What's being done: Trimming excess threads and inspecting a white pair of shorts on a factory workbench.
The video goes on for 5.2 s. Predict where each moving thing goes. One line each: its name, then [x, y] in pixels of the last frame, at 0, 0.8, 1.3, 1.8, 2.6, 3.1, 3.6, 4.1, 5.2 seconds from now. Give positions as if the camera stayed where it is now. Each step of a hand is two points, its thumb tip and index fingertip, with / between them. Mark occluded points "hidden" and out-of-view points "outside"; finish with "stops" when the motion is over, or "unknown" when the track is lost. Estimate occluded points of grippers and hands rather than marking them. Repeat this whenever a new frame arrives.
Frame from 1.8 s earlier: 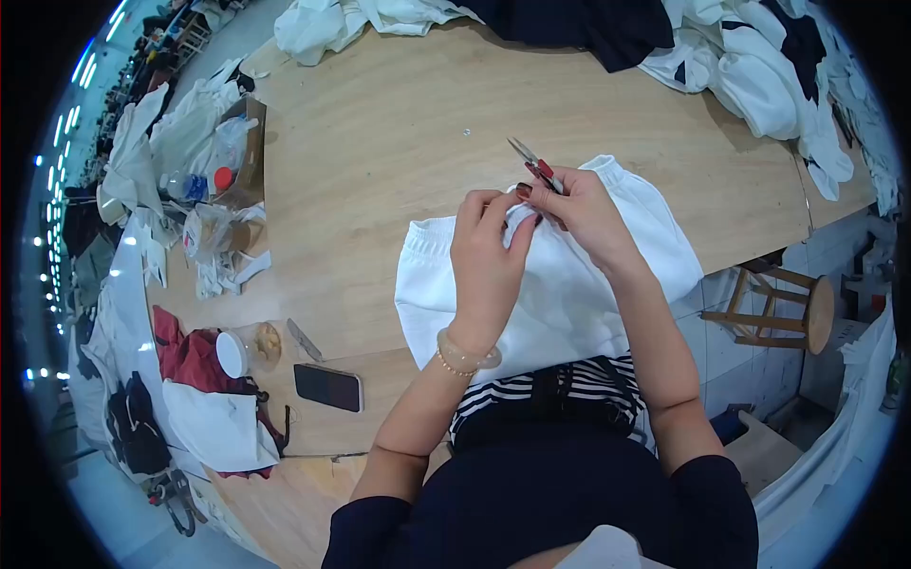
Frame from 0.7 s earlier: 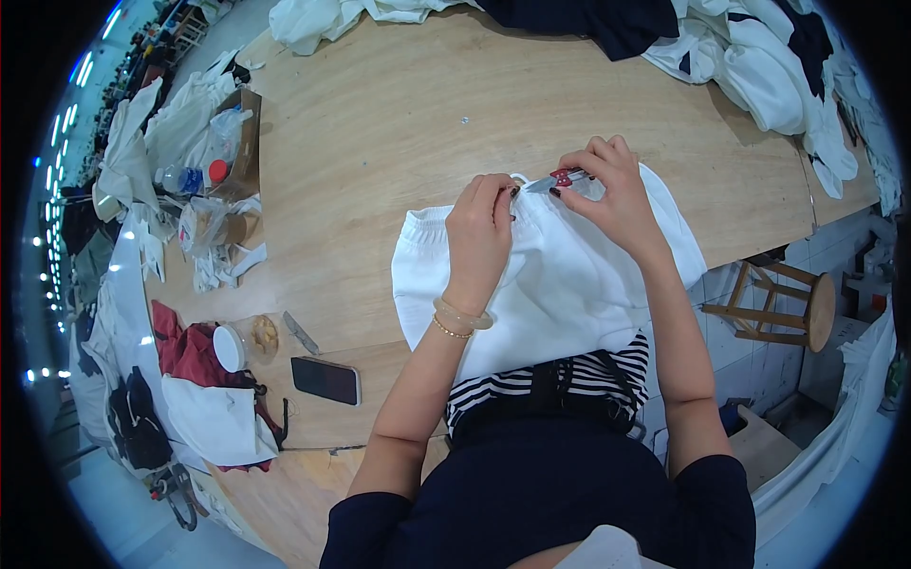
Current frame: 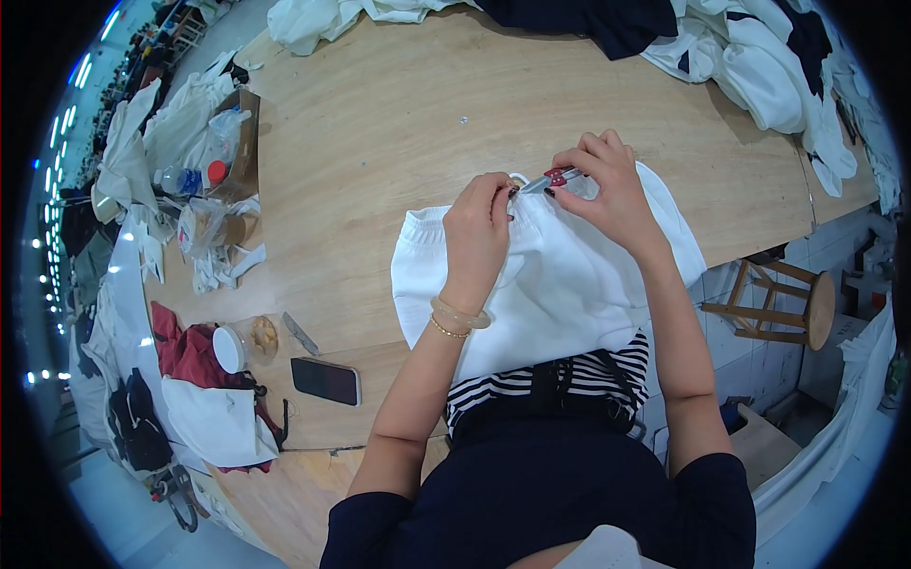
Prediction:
red-handled thread snips: [552, 179] [546, 184] [543, 187] [541, 192] [538, 193] [577, 148] [582, 147] [539, 202] [584, 204]
left hand: [506, 191]/[508, 189] [506, 192]/[507, 190] [506, 190]/[508, 190] [505, 191]/[508, 192] [496, 191]/[500, 191] [515, 220]/[505, 182] [509, 213]/[501, 181] [514, 214]/[506, 177] [524, 224]/[519, 180]
right hand: [559, 195]/[562, 173] [554, 199]/[558, 177] [554, 202]/[557, 181] [552, 203]/[554, 186] [551, 206]/[553, 184] [565, 170]/[564, 153] [549, 157]/[550, 156] [552, 182]/[544, 173] [583, 222]/[596, 193]

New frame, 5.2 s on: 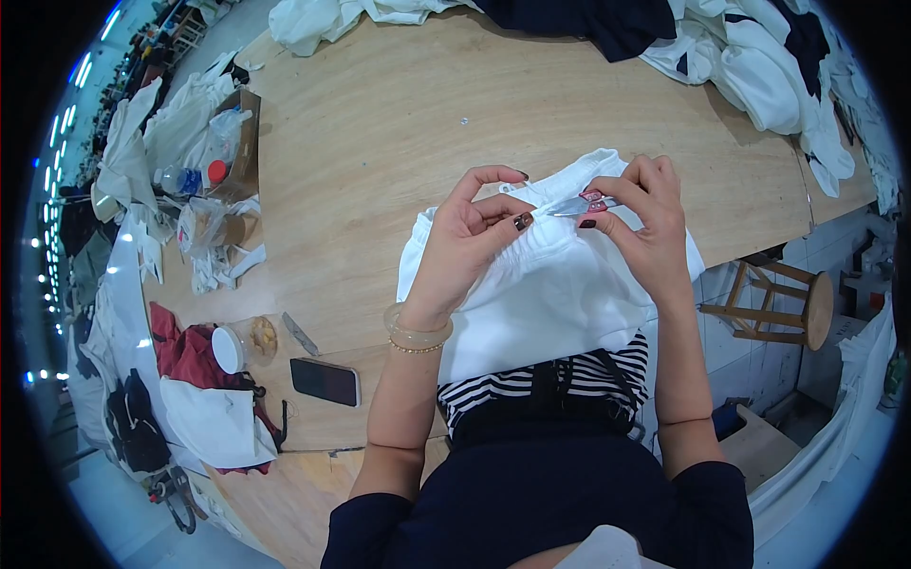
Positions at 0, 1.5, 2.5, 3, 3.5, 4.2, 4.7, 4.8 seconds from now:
white drawstring shorts: [548, 282] [566, 267] [511, 276] [548, 268] [558, 267] [547, 271] stops
red-handled thread snips: [585, 203] [649, 155] [649, 155] [649, 155] [649, 155] [656, 149] [637, 186] [606, 206]
left hand: [525, 223]/[520, 179] [522, 232]/[510, 199] unknown
right hand: [583, 221]/[597, 193] [728, 272]/[730, 271] [640, 274]/[636, 270] [646, 287]/[642, 283] [680, 305]/[678, 313] [652, 153]/[663, 149] [620, 192]/[616, 185] [588, 218]/[582, 207]

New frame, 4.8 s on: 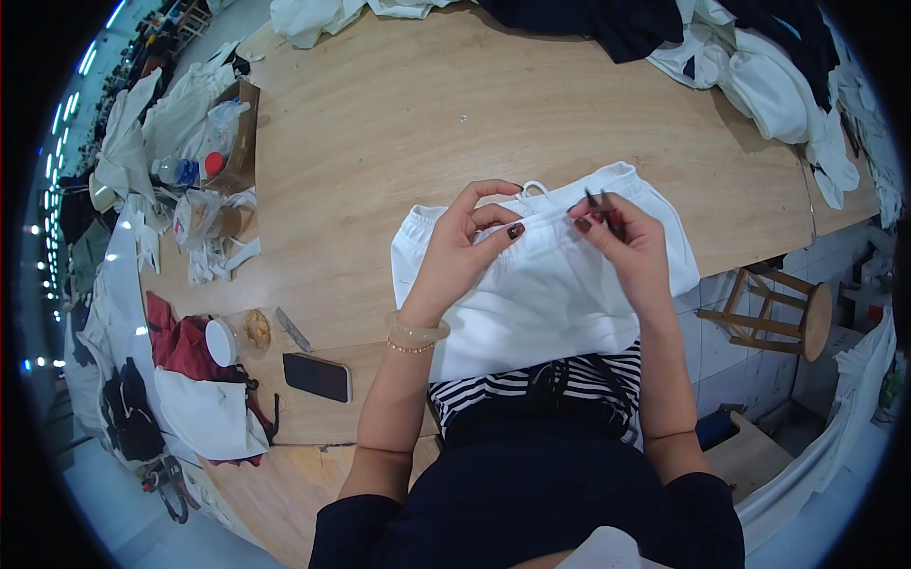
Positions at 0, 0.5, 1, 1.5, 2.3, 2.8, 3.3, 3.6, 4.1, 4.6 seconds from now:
white drawstring shorts: [542, 282] [552, 286] [550, 287] [545, 287] [543, 289] [544, 288] [546, 289] [550, 293] [526, 204] [523, 250]
red-handled thread snips: [604, 212] [577, 249] [653, 233] [614, 226] [659, 175] [612, 254] [644, 197] [616, 204] [733, 46] [583, 181]
left hand: [521, 235]/[519, 197] [543, 244]/[534, 174] [537, 235]/[531, 174] [508, 211]/[527, 176] [427, 205]/[513, 170] [427, 197]/[507, 169] [430, 189]/[506, 172] [512, 268]/[519, 229] [336, 141]/[365, 106] [499, 227]/[502, 212]
right hand: [584, 223]/[579, 212] [576, 239]/[570, 230] [609, 232]/[614, 211] [577, 231]/[589, 214] [602, 189]/[606, 158] [576, 236]/[572, 220] [579, 211]/[576, 200] [608, 237]/[609, 224] [717, 80]/[695, 57] [574, 198]/[557, 188]

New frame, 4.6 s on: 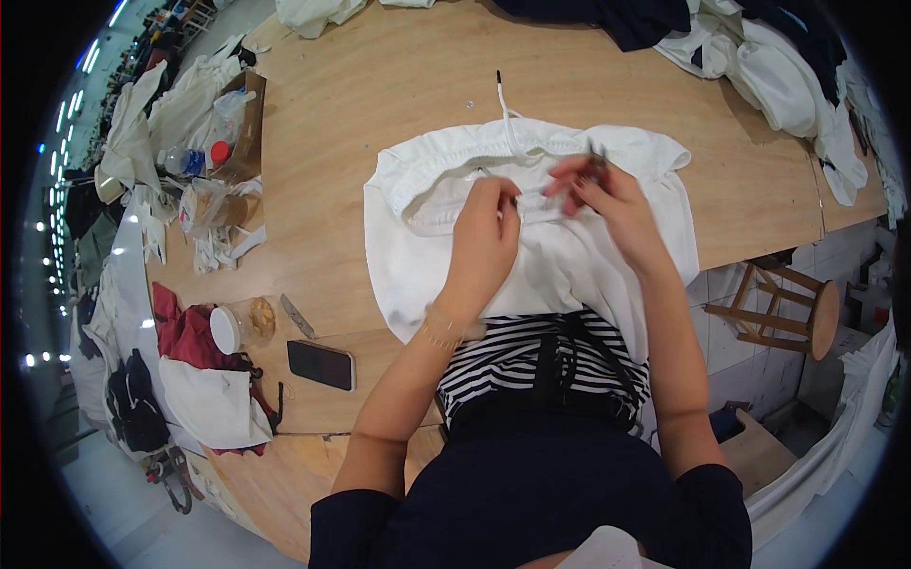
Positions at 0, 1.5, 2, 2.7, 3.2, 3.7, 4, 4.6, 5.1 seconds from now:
red-handled thread snips: [595, 165] [581, 172] [557, 185] [548, 187] [555, 192] [574, 177] [574, 181] [551, 188] [554, 189]
left hand: [510, 212]/[513, 196] [519, 194]/[519, 192] [516, 181]/[515, 182] [515, 182]/[516, 184] [515, 183]/[516, 185] [505, 204]/[503, 200] [529, 221]/[521, 212] [520, 226]/[514, 218] [525, 210]/[511, 192]
right hand: [585, 183]/[568, 173] [579, 176]/[586, 170] [569, 192]/[566, 178] [561, 193]/[557, 182] [565, 199]/[563, 186] [573, 188]/[581, 172] [569, 193]/[578, 179] [552, 198]/[559, 185] [549, 201]/[557, 179]

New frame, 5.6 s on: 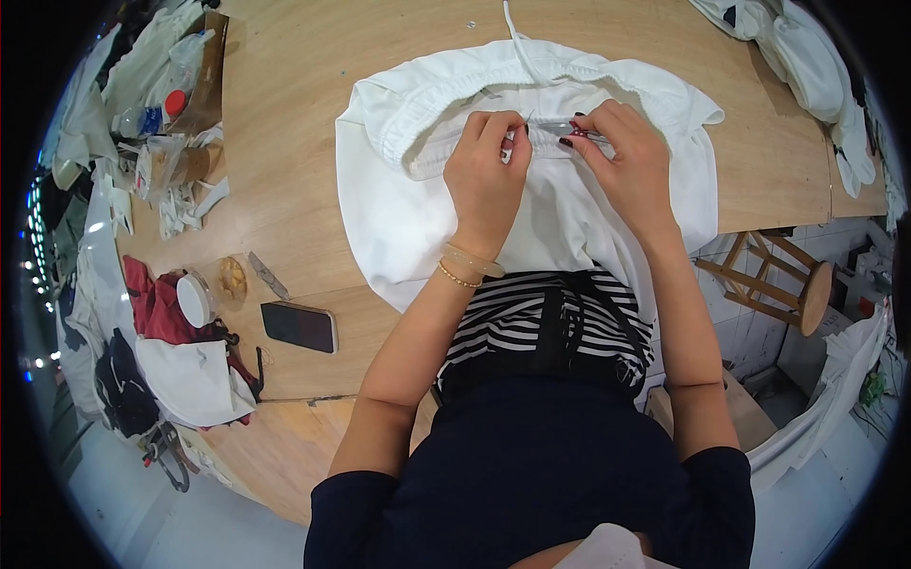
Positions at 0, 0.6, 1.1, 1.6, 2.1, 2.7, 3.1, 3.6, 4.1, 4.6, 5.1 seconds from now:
red-handled thread snips: [567, 128] [565, 127] [562, 128] [551, 122] [552, 122] [558, 120] [558, 118] [549, 124] [546, 120] [576, 95] [565, 128]
left hand: [522, 134]/[520, 126] [522, 135]/[520, 128] [506, 131]/[506, 124] [505, 143]/[507, 142] [504, 144]/[506, 143] [503, 145]/[505, 130] [503, 145]/[505, 129] [502, 145]/[501, 132] [501, 143]/[502, 132] [523, 145]/[518, 133] [523, 158]/[506, 128]
right hand: [575, 141]/[587, 130] [572, 139]/[580, 132] [566, 139]/[577, 131] [559, 133]/[566, 123] [560, 133]/[565, 121] [562, 132]/[568, 113] [559, 133]/[567, 115] [555, 136]/[560, 122] [550, 129]/[556, 117] [575, 104]/[573, 96] [567, 138]/[574, 121]

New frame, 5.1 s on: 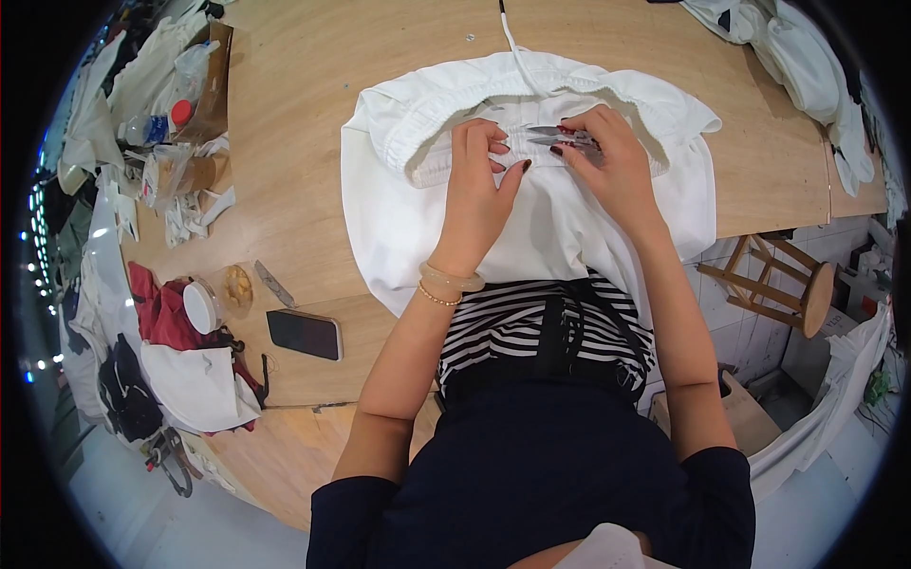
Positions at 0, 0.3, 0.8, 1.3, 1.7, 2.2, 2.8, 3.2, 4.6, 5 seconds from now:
red-handled thread snips: [564, 137] [557, 139] [536, 137] [614, 113] [601, 120] [597, 135] [582, 156] stops
left hand: [523, 167]/[506, 138] [520, 169]/[505, 133] [519, 170]/[503, 134] [526, 153]/[514, 131] [514, 151]/[511, 140] [519, 148]/[515, 138] [507, 166]/[516, 141] [510, 165]/[510, 143] unknown
right hand: [566, 147]/[572, 130] [560, 150]/[567, 135] [542, 145]/[548, 127] [620, 110]/[610, 101] [607, 121]/[600, 112] [592, 143]/[597, 130] [577, 167]/[585, 149] stops

